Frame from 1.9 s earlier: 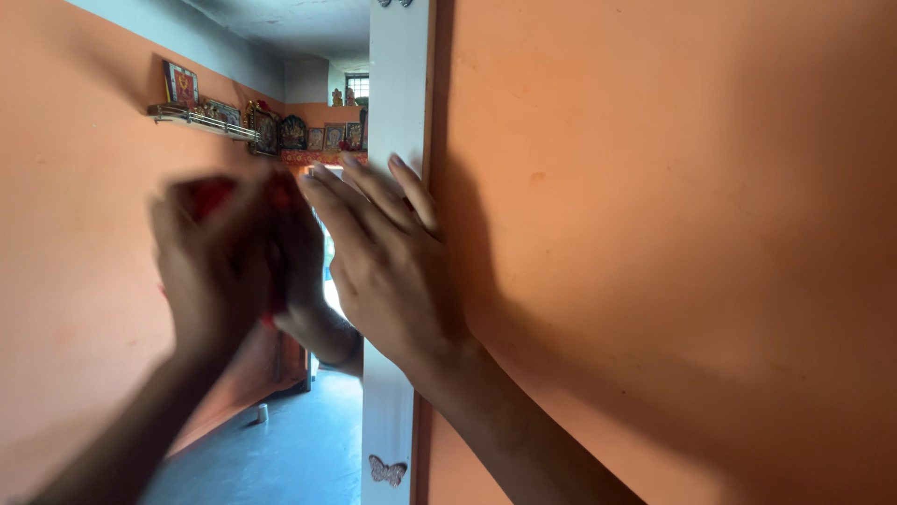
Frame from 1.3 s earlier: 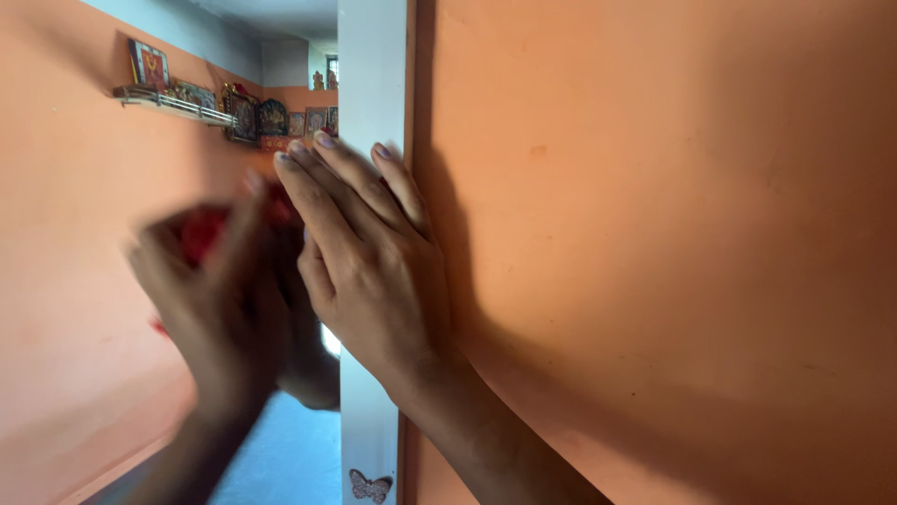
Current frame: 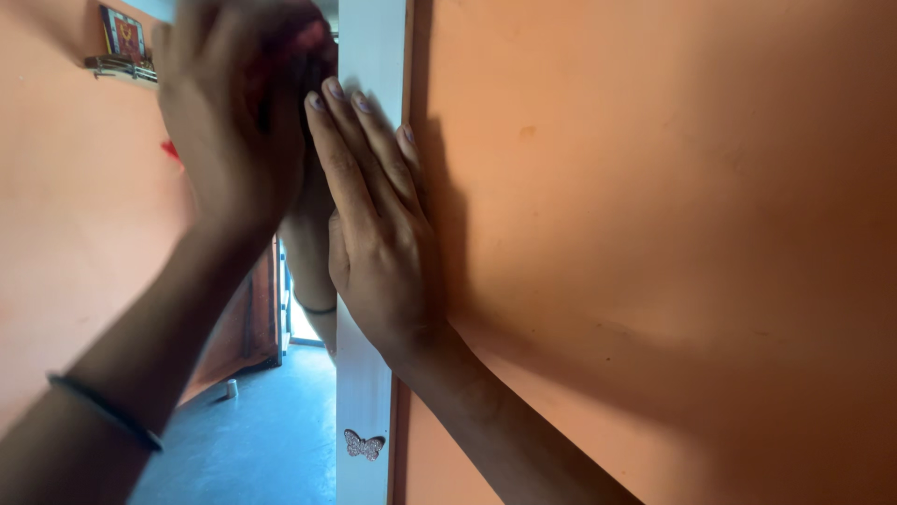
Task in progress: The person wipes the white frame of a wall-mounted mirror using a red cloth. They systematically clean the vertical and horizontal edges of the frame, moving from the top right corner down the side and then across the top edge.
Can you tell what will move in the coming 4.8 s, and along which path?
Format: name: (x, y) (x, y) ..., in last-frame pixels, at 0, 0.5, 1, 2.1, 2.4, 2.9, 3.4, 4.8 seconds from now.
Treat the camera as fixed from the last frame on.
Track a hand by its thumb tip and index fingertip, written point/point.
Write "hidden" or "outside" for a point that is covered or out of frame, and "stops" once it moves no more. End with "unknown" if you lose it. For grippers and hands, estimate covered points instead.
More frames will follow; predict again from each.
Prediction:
red cloth: (266, 70) (270, 301) (224, 286) (173, 183) (184, 221) (193, 100) (282, 248) (164, 214)
left hand: (296, 64)/(303, 33) (268, 287)/(273, 244) (146, 249)/(153, 216) (196, 231)/(169, 177) (193, 259)/(178, 209) (188, 164)/(188, 91) (278, 300)/(278, 227) (175, 241)/(149, 183)
right hand: (353, 188)/(323, 110) (350, 189)/(312, 102) (234, 255)/(256, 198) (309, 147)/(272, 75) (322, 153)/(271, 83) (332, 154)/(282, 88) (336, 157)/(295, 80) (326, 163)/(285, 105)

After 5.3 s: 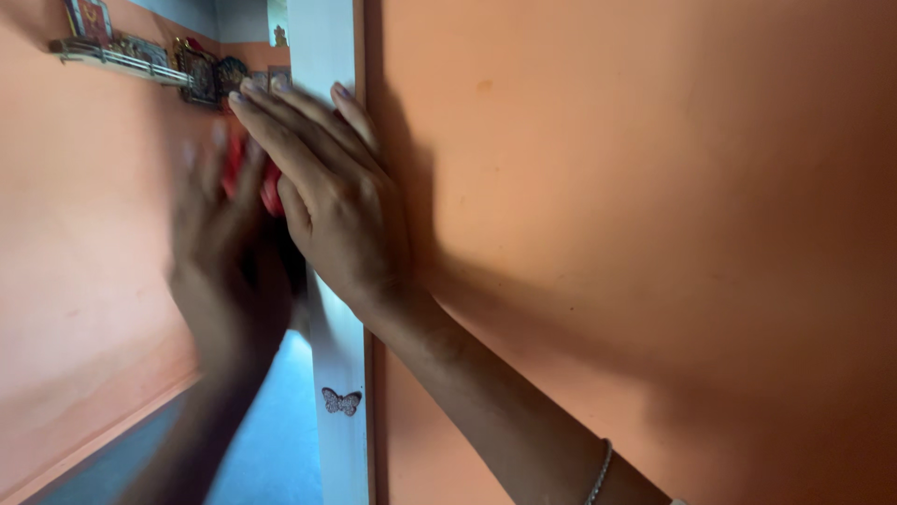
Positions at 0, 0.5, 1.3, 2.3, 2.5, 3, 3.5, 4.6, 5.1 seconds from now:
red cloth: (245, 171) (193, 262) (195, 260) (181, 276) (189, 252) (259, 205) (251, 203) (242, 164) (249, 311)
left hand: (254, 209)/(248, 142) (212, 304)/(193, 244) (206, 292)/(191, 238) (163, 280)/(153, 238) (139, 240)/(160, 187) (292, 231)/(291, 211) (269, 229)/(279, 201) (252, 203)/(274, 172) (282, 295)/(271, 282)
right hand: (288, 155)/(248, 100) (297, 165)/(252, 113) (304, 163)/(264, 123) (311, 174)/(266, 120) (315, 188)/(302, 111) (330, 205)/(323, 130) (324, 204)/(313, 138) (308, 212)/(301, 147) (326, 212)/(309, 145)

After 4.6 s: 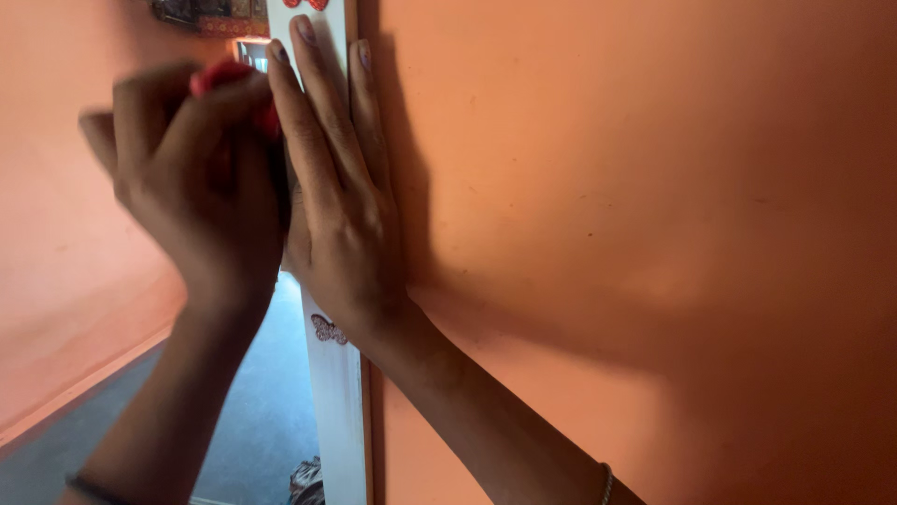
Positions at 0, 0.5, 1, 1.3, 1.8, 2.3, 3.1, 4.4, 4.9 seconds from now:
red cloth: (224, 91) (244, 262) (230, 198) (241, 254) (144, 166) (122, 119) (182, 221) (187, 153) (129, 136)
left hand: (240, 139)/(263, 102) (279, 244)/(267, 230) (275, 205)/(269, 189) (283, 272)/(272, 231) (179, 189)/(165, 143) (147, 156)/(135, 100) (163, 213)/(159, 180) (245, 224)/(203, 153) (170, 206)/(150, 133)
right hand: (305, 151)/(295, 69) (326, 151)/(304, 67) (307, 153)/(295, 64) (324, 173)/(291, 58) (261, 131)/(238, 38) (266, 130)/(232, 43) (277, 134)/(243, 63) (284, 161)/(245, 84) (291, 153)/(251, 71)

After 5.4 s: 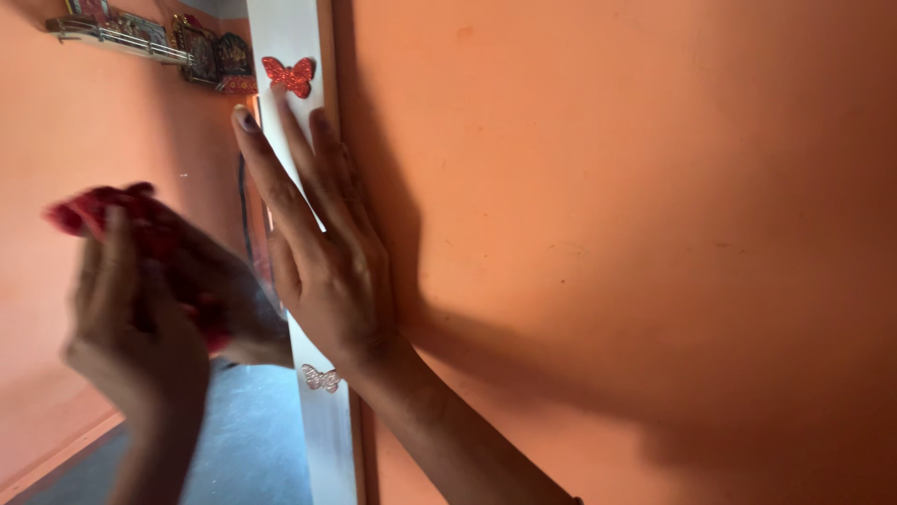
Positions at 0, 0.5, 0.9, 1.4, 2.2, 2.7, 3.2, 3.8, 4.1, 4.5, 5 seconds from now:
red cloth: (112, 219) (238, 179) (231, 207) (239, 314) (194, 294) (132, 154) (145, 292) (113, 239) (173, 272) (91, 205) (192, 201)
left hand: (148, 262)/(114, 202) (260, 241)/(259, 199) (257, 266)/(259, 215) (278, 355)/(284, 311) (226, 339)/(220, 290) (157, 215)/(160, 156) (181, 338)/(170, 290) (154, 279)/(141, 240) (231, 311)/(199, 261) (141, 251)/(125, 202) (231, 250)/(221, 206)
right hand: (282, 198)/(259, 131) (284, 192)/(297, 116) (280, 205)/(247, 132) (274, 192)/(235, 131) (272, 275)/(240, 218) (270, 273)/(228, 221) (269, 274)/(227, 222) (256, 277)/(216, 227) (245, 302)/(225, 228) (259, 281)/(211, 226) (264, 284)/(213, 228)

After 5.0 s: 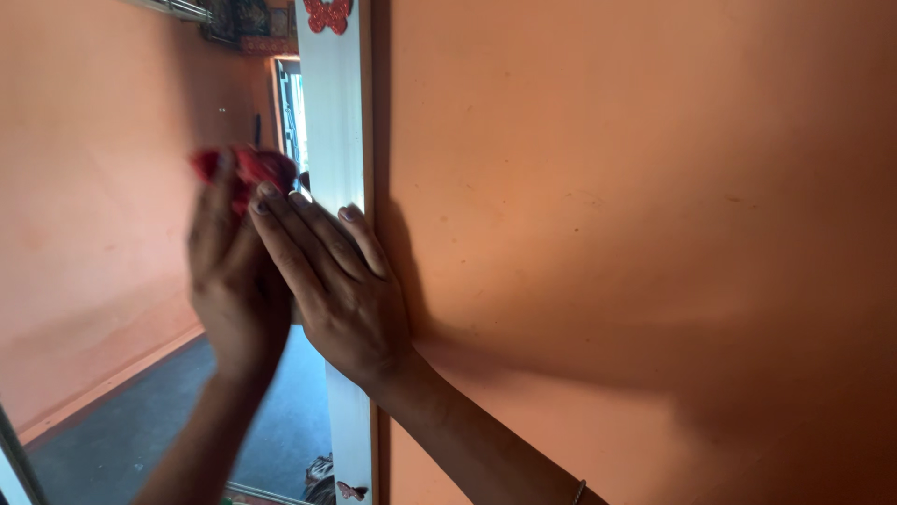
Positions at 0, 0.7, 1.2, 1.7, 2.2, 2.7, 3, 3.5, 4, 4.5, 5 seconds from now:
red cloth: (241, 174) (257, 260) (267, 313) (268, 252) (261, 175) (257, 298) (213, 303) (231, 194) (230, 179) (226, 221) (174, 272)
left hand: (274, 221)/(266, 179) (299, 301)/(291, 254) (306, 351)/(288, 314) (307, 297)/(306, 260) (289, 229)/(292, 191) (261, 336)/(274, 300) (188, 306)/(185, 288) (255, 235)/(224, 195) (248, 231)/(214, 180) (239, 258)/(210, 224) (179, 286)/(147, 255)
right hand: (304, 254)/(263, 202) (287, 253)/(261, 201) (304, 250)/(276, 195) (314, 251)/(316, 182) (312, 241)/(317, 186) (313, 245)/(300, 183) (328, 258)/(290, 194) (297, 261)/(284, 190) (293, 258)/(270, 186) (301, 256)/(282, 185) (303, 257)/(282, 187)

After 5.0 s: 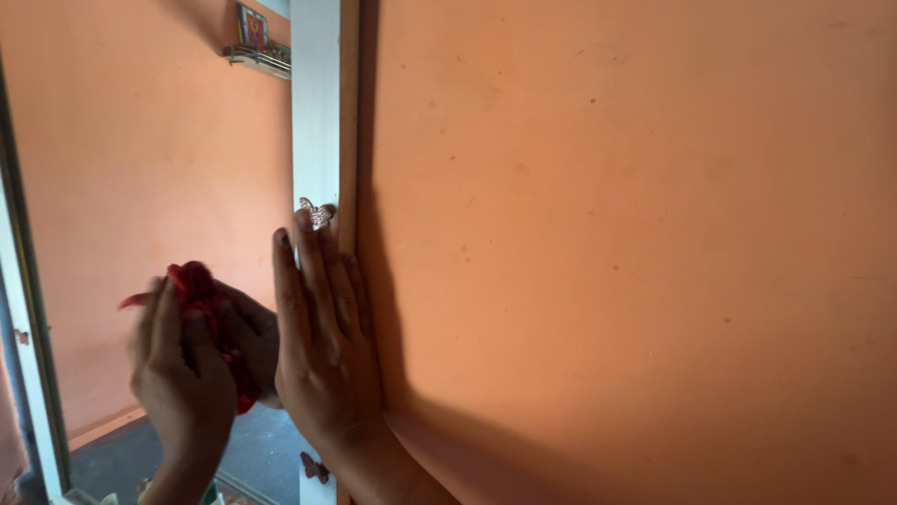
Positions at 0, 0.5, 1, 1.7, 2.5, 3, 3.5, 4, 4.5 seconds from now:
red cloth: (193, 297) (222, 272) (256, 310) (242, 329) (255, 334) (222, 373) (210, 359) (253, 305) (226, 366)
left hand: (195, 311)/(174, 278) (219, 308)/(214, 258) (277, 365)/(277, 319) (257, 392)/(258, 338) (280, 380)/(273, 332) (216, 385)/(209, 339) (207, 389)/(207, 343) (258, 354)/(259, 306) (218, 385)/(218, 339)
right hand: (301, 302)/(287, 232) (308, 298)/(321, 227) (286, 288)/(322, 218) (276, 302)/(297, 225) (304, 347)/(289, 285) (265, 382)/(285, 288) (308, 345)/(273, 292) (279, 397)/(277, 307) (301, 361)/(284, 304)

